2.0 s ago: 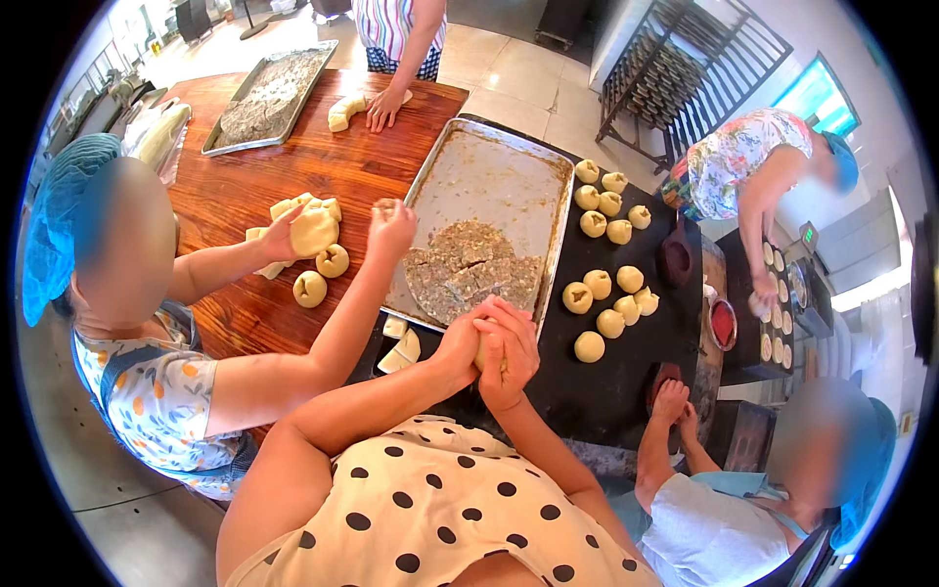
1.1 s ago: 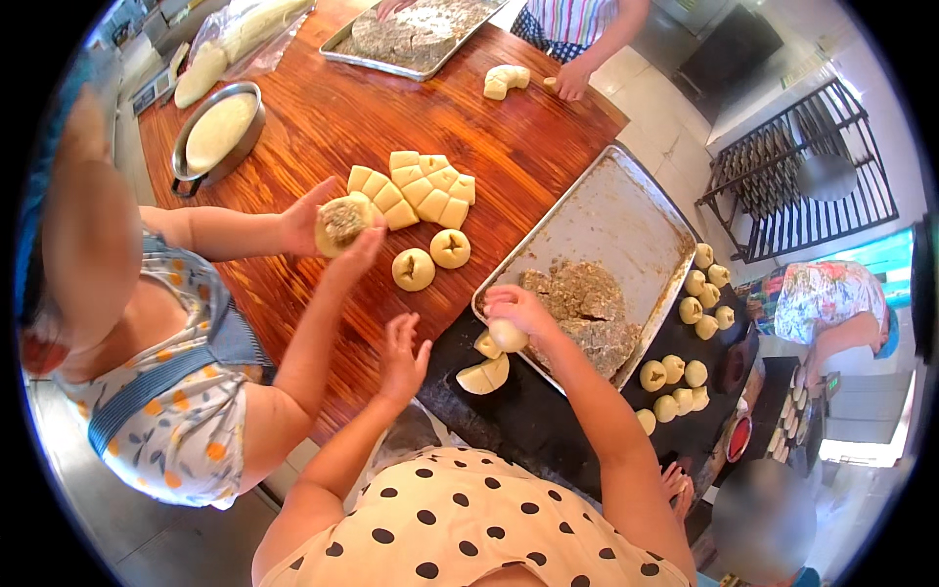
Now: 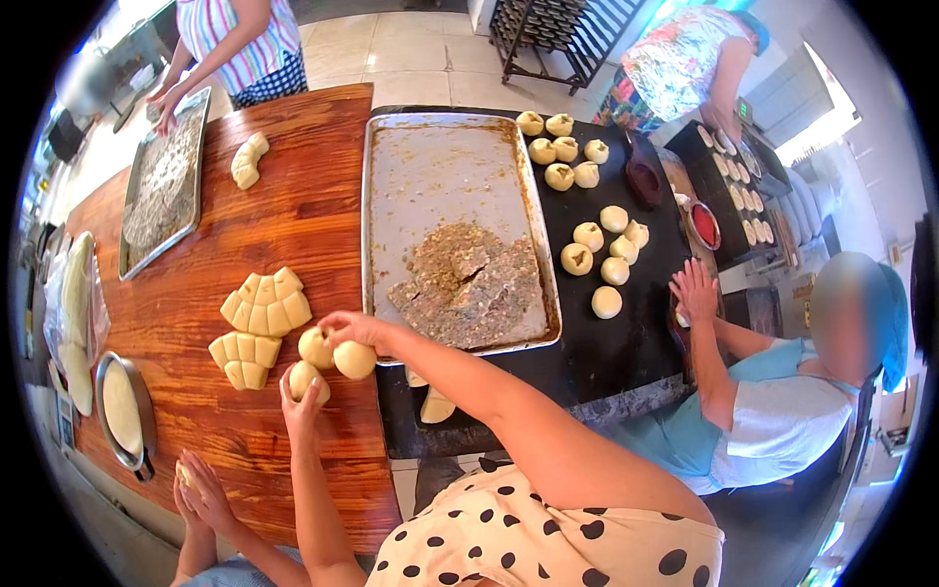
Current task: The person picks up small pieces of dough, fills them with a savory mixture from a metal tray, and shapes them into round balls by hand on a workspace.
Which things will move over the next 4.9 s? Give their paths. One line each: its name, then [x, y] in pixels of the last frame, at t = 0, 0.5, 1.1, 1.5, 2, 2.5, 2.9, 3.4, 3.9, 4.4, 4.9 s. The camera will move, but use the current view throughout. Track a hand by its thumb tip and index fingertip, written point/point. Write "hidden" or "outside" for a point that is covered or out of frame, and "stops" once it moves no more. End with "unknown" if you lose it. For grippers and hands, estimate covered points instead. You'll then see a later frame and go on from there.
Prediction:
smooth filled dough ball: [354, 360] [429, 340] [570, 234] [630, 187] [610, 196] stops
open-topped filled dough ball: [307, 383] [401, 329] [559, 213] stops
open-topped filled dough ball: [317, 346] [414, 292] [581, 201] stops
pale yellow dough piece: [442, 389] [442, 389] [442, 389] [442, 389] [442, 389] [441, 382] [480, 390] [569, 374] [555, 383] stops
pale yellow dough piece: [436, 409] [436, 409] [436, 409] [436, 409] [436, 409] [443, 411] [460, 405] [458, 395] [454, 395] [458, 394] [462, 394]
left hand: [314, 379]/[296, 364] [411, 346]/[385, 304] [546, 252]/[549, 211] [557, 266]/[552, 248] [419, 402]/[408, 391] [432, 431]/[434, 404] [470, 418]/[453, 394] [460, 405]/[442, 382] [457, 411]/[441, 385] [459, 409]/[443, 383] [460, 412]/[459, 381]
right hand: [325, 346]/[319, 325] [413, 306]/[403, 283] [571, 204]/[586, 195] [650, 166]/[650, 167] [604, 274]/[588, 280] [432, 393]/[448, 368] [485, 396]/[488, 386] [588, 376]/[591, 369] [560, 347]/[581, 331] [557, 337]/[581, 319] [556, 361]/[581, 340]

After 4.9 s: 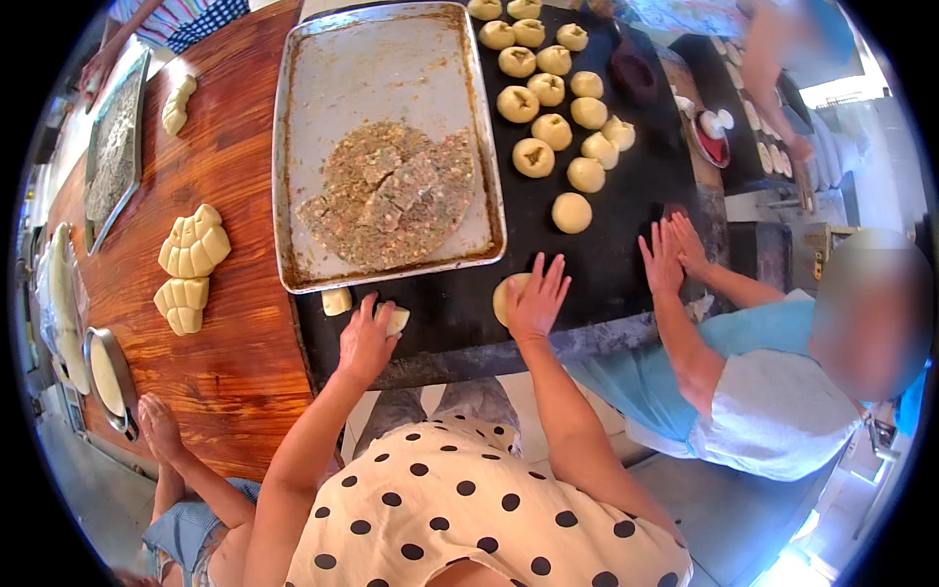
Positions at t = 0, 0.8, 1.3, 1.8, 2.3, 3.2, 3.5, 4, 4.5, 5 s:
pale yellow dough piece: [512, 301] [524, 293] [508, 302] [395, 355] [387, 361] [436, 261] [466, 251] [463, 235] [460, 233] [453, 254]
chunk of brown filling: hidden hidden hidden hidden hidden [423, 263] [471, 264] [465, 250] [461, 250] [455, 260]
left hand: [395, 339]/[392, 304] [385, 340]/[373, 309] [429, 339]/[424, 318] [376, 326]/[406, 319] [365, 347]/[380, 335] [392, 229]/[420, 219] [452, 244]/[453, 220] [446, 217]/[454, 189] [451, 213]/[463, 197] [431, 196]/[464, 211]
right hand: [510, 279]/[542, 255] [544, 268]/[558, 256] [513, 303]/[522, 297] [423, 255]/[407, 226] [398, 221]/[372, 218] [530, 255]/[523, 203] [512, 232]/[480, 207] [509, 214]/[486, 182] [497, 213]/[483, 188] [473, 218]/[458, 208]

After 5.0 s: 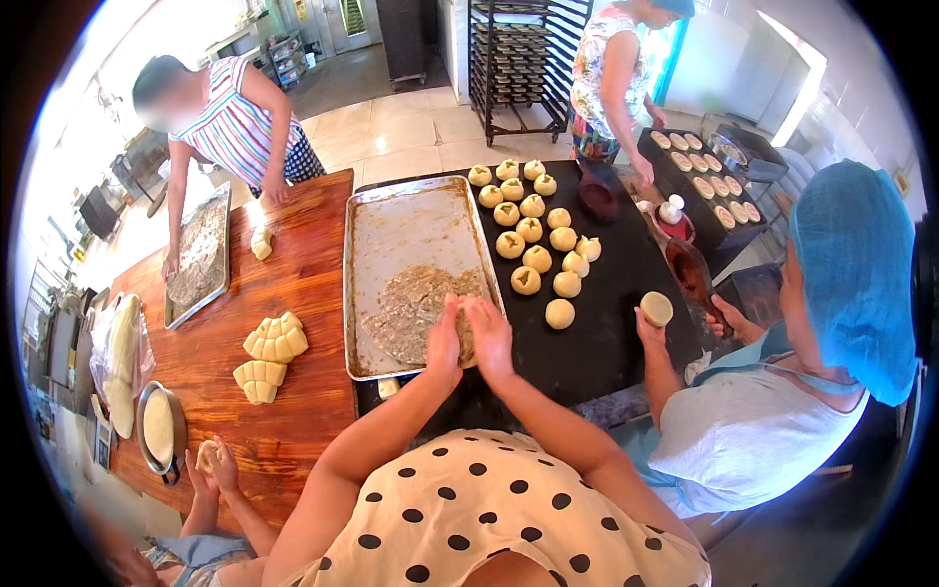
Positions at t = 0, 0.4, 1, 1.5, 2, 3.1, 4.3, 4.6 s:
pale yellow dough piece: [465, 336] [466, 325] [447, 331] [456, 314] [449, 332] [434, 322] [460, 337] [471, 317]
chunk of brown filling: [465, 336] [467, 324] [457, 320] [447, 317] [449, 332] [431, 322] [460, 337] [474, 318]
left hand: [447, 295]/[470, 308] [432, 293]/[470, 298] [424, 307]/[443, 310] [432, 285]/[450, 280] [426, 291]/[452, 309] [397, 297]/[431, 292] [444, 301]/[469, 302] [430, 292]/[449, 276]
right hand: [471, 305]/[464, 304] [478, 301]/[475, 295] [440, 311]/[440, 303] [458, 289]/[452, 280] [462, 301]/[441, 292] [474, 302]/[446, 287] [478, 317]/[454, 296] [515, 298]/[478, 280]

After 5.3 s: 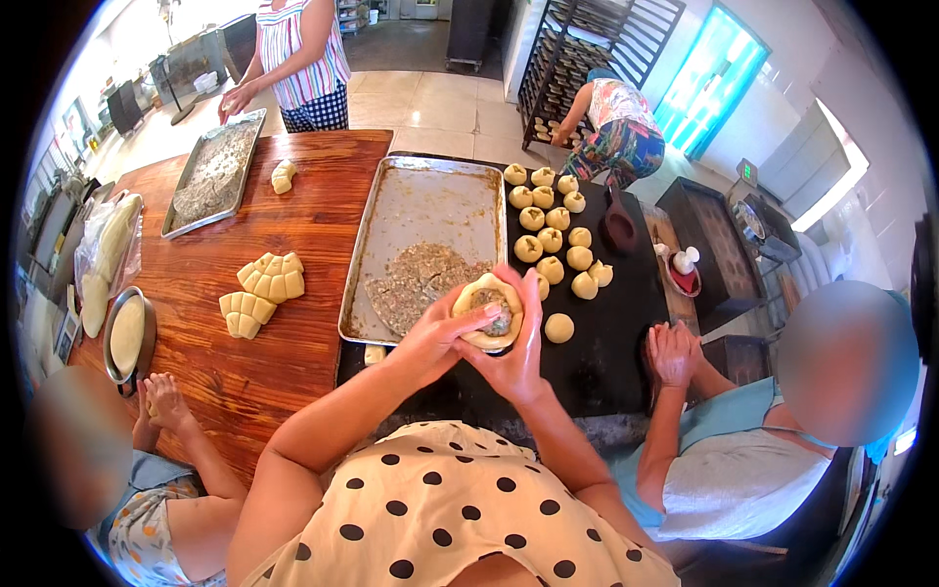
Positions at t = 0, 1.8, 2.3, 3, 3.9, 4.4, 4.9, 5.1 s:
pale yellow dough piece: [489, 313] [490, 338] [488, 351] [498, 346] [515, 347] [516, 356] [508, 345] [499, 342]
chunk of brown filling: [491, 311] [494, 337] [492, 348] [505, 342] [530, 343] [528, 354] [515, 344] [510, 340]
left hand: [494, 309]/[495, 279] [507, 341]/[509, 314] [510, 352]/[516, 325] [512, 337]/[522, 317] [479, 278]/[516, 262] [491, 280]/[540, 304] [490, 278]/[543, 299] [479, 275]/[534, 297]
right hand: [452, 340]/[522, 270] [465, 350]/[500, 296] [463, 364]/[498, 308] [479, 351]/[506, 306] [490, 337]/[516, 309] [491, 343]/[507, 330] [484, 353]/[502, 317] [471, 351]/[501, 312]

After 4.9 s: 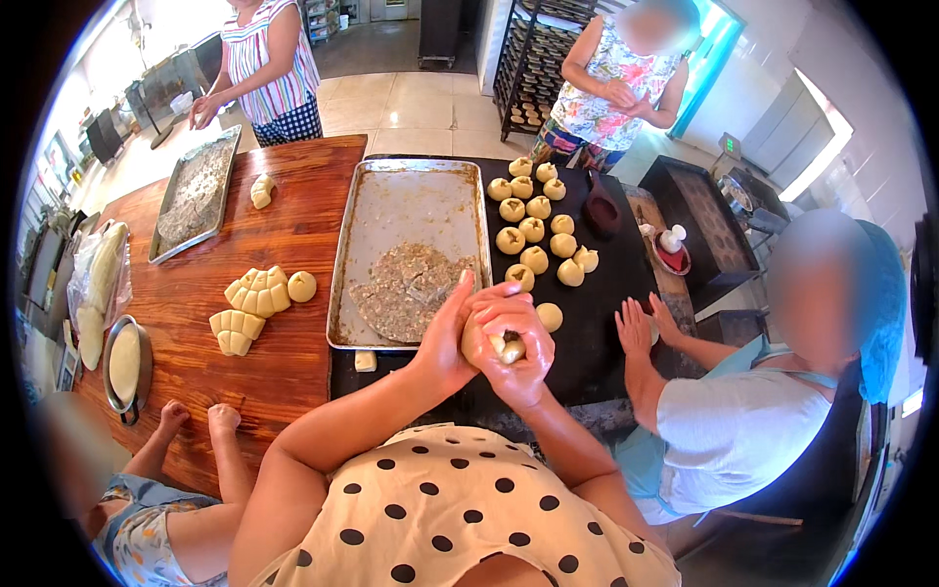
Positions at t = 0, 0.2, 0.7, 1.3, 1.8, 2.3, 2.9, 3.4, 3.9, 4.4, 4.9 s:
pale yellow dough piece: [491, 339] [483, 336] [476, 339] [470, 342] [522, 340] [484, 339] [486, 374] [552, 286] stops
pale yellow dough piece: hidden hidden hidden hidden hidden hidden [403, 377] [403, 377] [400, 389] [412, 402] [523, 394]
left hand: [464, 274]/[521, 290] [453, 272]/[511, 288] [452, 281]/[506, 288] [463, 281]/[513, 302] [491, 253]/[542, 275] [474, 298]/[502, 307] [485, 326]/[499, 338] [390, 343]/[393, 345] [403, 404]/[391, 377] [402, 422]/[398, 397] [441, 409]/[447, 399]
right hand: [461, 351]/[476, 312] [448, 350]/[473, 308] [449, 337]/[468, 333] [456, 342]/[476, 298] [546, 344]/[517, 329] [506, 336]/[520, 286] [509, 342]/[503, 340] [574, 291]/[575, 287] [446, 393]/[445, 381] [410, 420]/[420, 390] [517, 397]/[535, 383]

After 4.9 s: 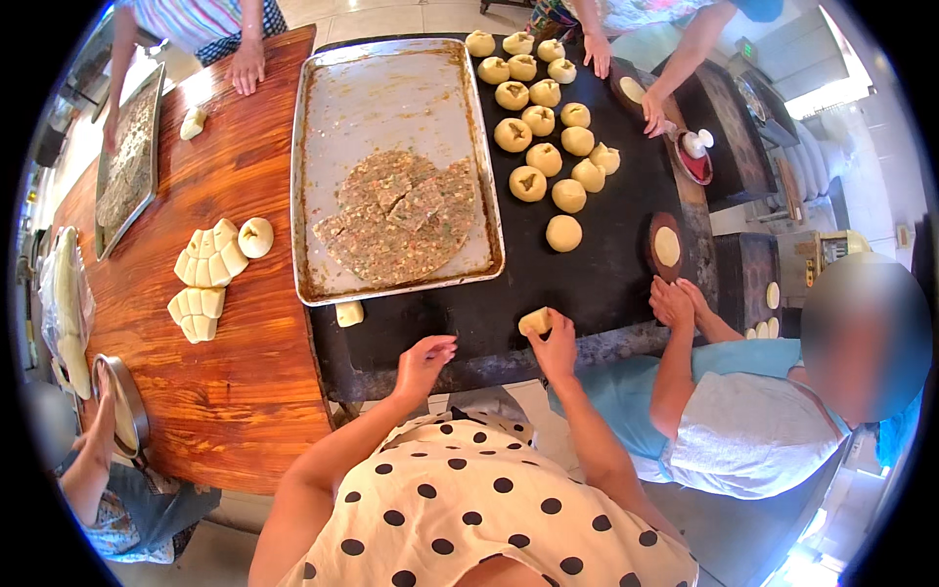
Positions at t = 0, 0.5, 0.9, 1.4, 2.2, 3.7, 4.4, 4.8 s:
pale yellow dough piece: [536, 323] [526, 324] [518, 324] [526, 322] [481, 323] [521, 317] [524, 315] [505, 335]
left hand: [447, 354]/[451, 341] [421, 349]/[426, 341] [422, 344]/[428, 337] [403, 355]/[411, 350] [386, 375]/[395, 371] [389, 380]/[396, 378] [405, 372]/[412, 370] [445, 335]/[449, 329]
right hand: [531, 328]/[550, 310] [522, 292]/[552, 277] [517, 281]/[548, 263] [537, 297]/[555, 280] [486, 324]/[495, 314] [520, 270]/[555, 259] [533, 306]/[552, 293] [511, 342]/[516, 334]

